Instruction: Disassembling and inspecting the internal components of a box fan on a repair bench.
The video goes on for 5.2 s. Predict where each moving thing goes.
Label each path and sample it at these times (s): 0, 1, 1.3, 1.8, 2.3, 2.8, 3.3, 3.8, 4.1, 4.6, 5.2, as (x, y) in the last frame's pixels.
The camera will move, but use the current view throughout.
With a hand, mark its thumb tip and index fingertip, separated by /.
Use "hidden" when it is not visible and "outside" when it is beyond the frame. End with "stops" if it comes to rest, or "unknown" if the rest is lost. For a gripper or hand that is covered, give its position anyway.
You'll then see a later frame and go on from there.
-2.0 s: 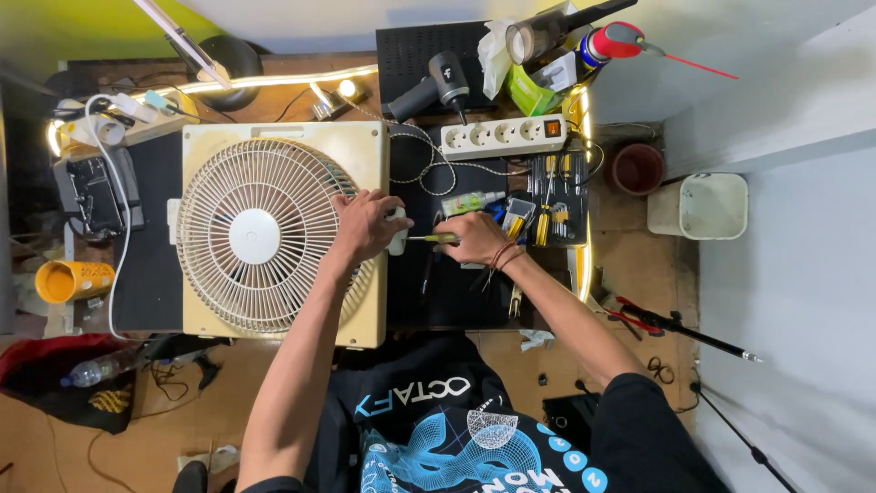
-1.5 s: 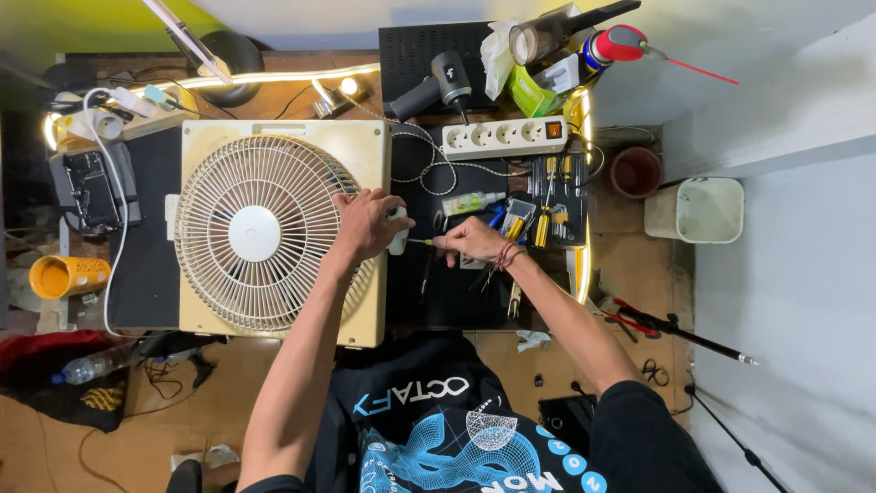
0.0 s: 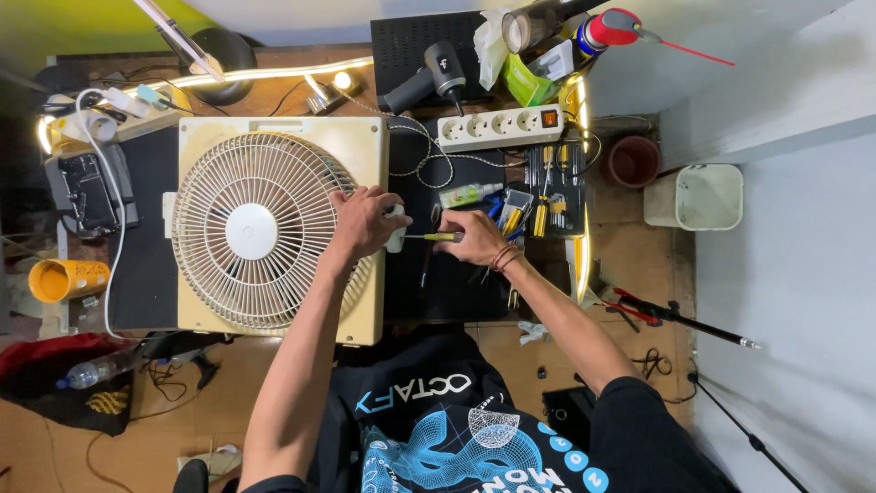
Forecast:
right hand: (433, 248)/(442, 236) (433, 233)/(447, 260) (437, 246)/(448, 234) (433, 257)/(441, 231) (431, 244)/(440, 230) (435, 236)/(447, 237) (437, 228)/(438, 229) (441, 230)/(440, 230) (438, 244)/(440, 220) (437, 238)/(441, 225) (444, 231)/(443, 223)

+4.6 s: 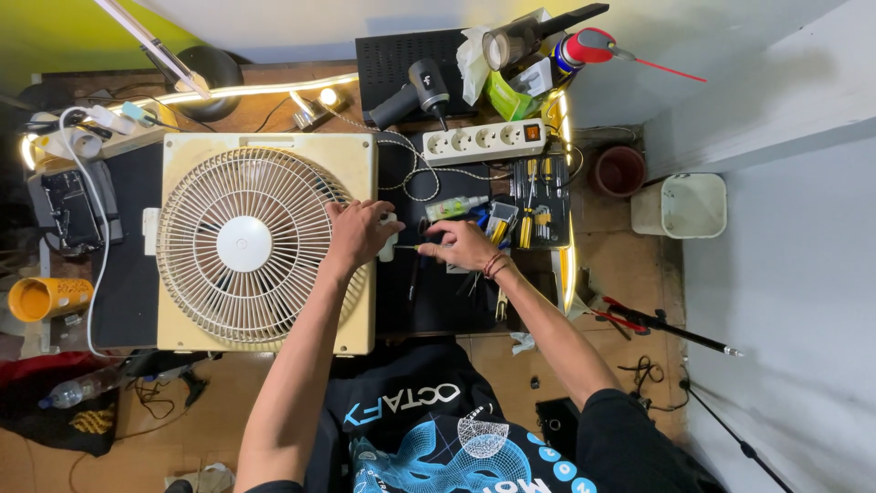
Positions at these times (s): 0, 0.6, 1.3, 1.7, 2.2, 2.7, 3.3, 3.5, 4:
left hand: (403, 229)/(394, 211) (395, 238)/(391, 211) (388, 262)/(385, 219) stops
right hand: (421, 252)/(426, 238) (428, 244)/(427, 236) (432, 231)/(434, 244) (422, 254)/(426, 238) (426, 267)/(426, 235) (426, 267)/(427, 238) (418, 248)/(423, 246) stops

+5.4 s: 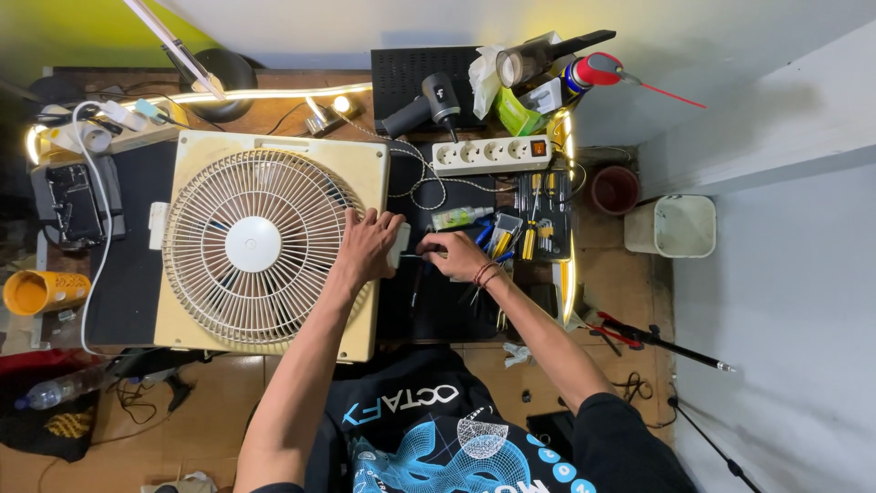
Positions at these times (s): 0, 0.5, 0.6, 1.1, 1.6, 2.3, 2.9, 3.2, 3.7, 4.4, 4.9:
clear and yellow screwdriver: (431, 256) (432, 258) (437, 258) (464, 253) (462, 244) hidden hidden hidden (482, 230) hidden hidden
white plastic fan bracket: (398, 244) (400, 243) (404, 241) (421, 236) (418, 223) (420, 225) (426, 231) (454, 223) (487, 202) (479, 188) (478, 192)
left hand: (388, 271)/(398, 224) (388, 273)/(399, 220) (394, 271)/(406, 217) (413, 259)/(423, 208) (417, 250)/(415, 196) (430, 254)/(413, 202) (437, 260)/(420, 207) (455, 232)/(441, 208) (469, 202)/(467, 200) (462, 212)/(454, 178) (336, 213)/(338, 190)
right hand: (424, 255)/(418, 251) (435, 261)/(423, 262) (439, 262)/(428, 258) (460, 257)/(450, 251) (463, 248)/(453, 240) (445, 221)/(438, 215) (433, 239)/(431, 221) (463, 231)/(466, 208) (489, 217)/(505, 186) (492, 194)/(489, 174) (389, 202)/(382, 180)

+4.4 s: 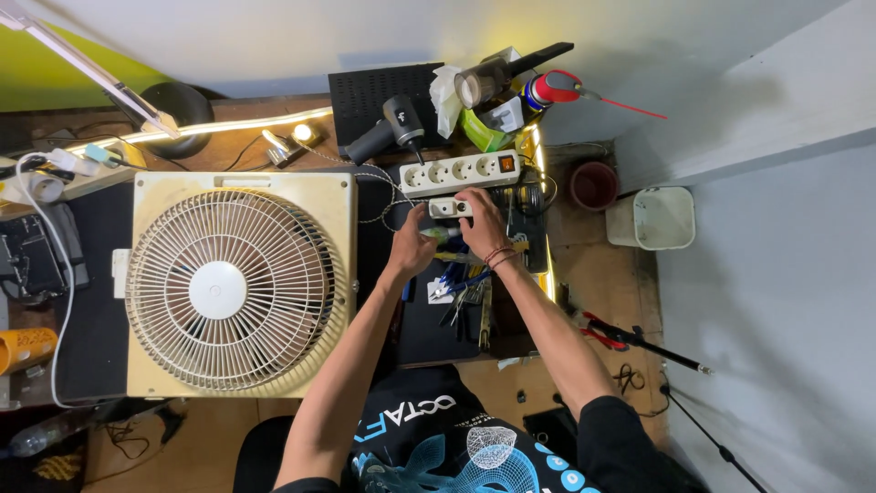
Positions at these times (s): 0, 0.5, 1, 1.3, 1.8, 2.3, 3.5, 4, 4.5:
clear and yellow screwdriver: hidden hidden hidden hidden hidden hidden (405, 266) (414, 296) (190, 307)
left hand: (431, 240)/(421, 205) (296, 258)/(296, 235) (111, 332)/(83, 316) (90, 338)/(91, 320) (112, 351)/(122, 338) (119, 348)/(106, 320) (305, 301)/(317, 301) (316, 309)/(329, 304) (188, 302)/(181, 272)
right hand: (461, 218)/(457, 198) (352, 240)/(343, 218) (182, 332)/(160, 312) (101, 359)/(101, 324) (101, 356)/(100, 324) (114, 336)/(115, 316) (392, 280)/(417, 256) (403, 290)/(398, 279) (224, 323)/(201, 333)

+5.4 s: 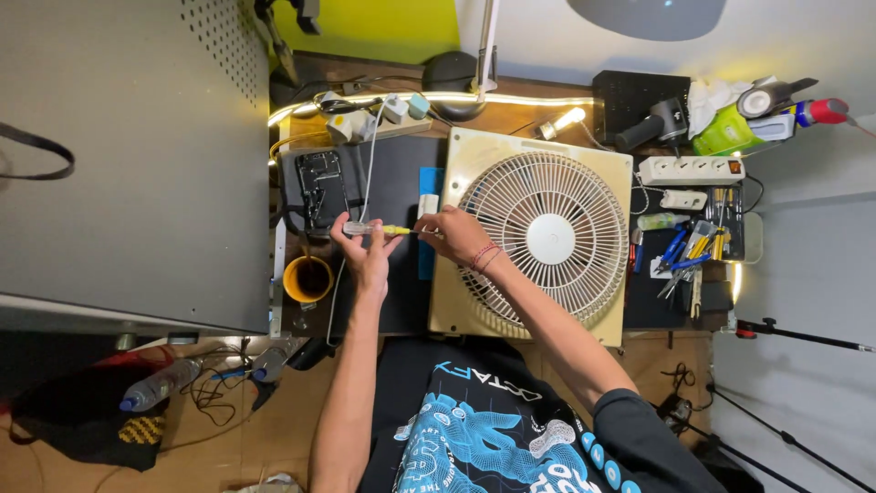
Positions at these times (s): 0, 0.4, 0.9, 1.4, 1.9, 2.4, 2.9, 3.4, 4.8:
left hand: (376, 228)/(343, 218) (377, 226)/(332, 218) (371, 225)/(326, 221) (374, 217)/(330, 215) (381, 216)/(338, 218) (383, 217)/(342, 217) (381, 217)/(341, 218) (380, 214)/(340, 214) (367, 207)/(341, 203)
right hand: (422, 235)/(420, 232) (404, 244)/(405, 238) (412, 235)/(410, 218) (429, 243)/(418, 200) (419, 244)/(414, 198) (417, 246)/(419, 203) (419, 244)/(419, 203) (424, 241)/(413, 192) (424, 236)/(414, 191)

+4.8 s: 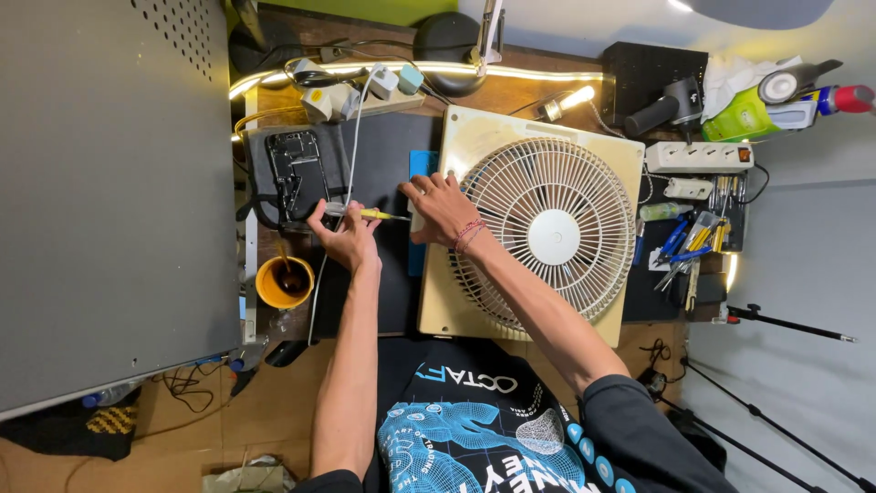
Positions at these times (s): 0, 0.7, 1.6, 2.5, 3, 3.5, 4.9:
cream box fan: (535, 231) (535, 234) (559, 245) (656, 259) (667, 260) (672, 260) (683, 261)
clear and yellow screwdriver: (360, 211) (359, 206) (407, 205) (748, 265) (868, 263) (854, 251) outside
left hand: (350, 205)/(319, 200) (346, 198)/(321, 190) (396, 193)/(369, 178) (747, 274)/(779, 257) (863, 277)/outside (868, 265)/outside outside
right hand: (414, 239)/(404, 188) (413, 243)/(405, 190) (462, 248)/(458, 200) (671, 285)/(729, 224) (701, 289)/(761, 230) (703, 287)/(761, 231) (721, 287)/(781, 220)

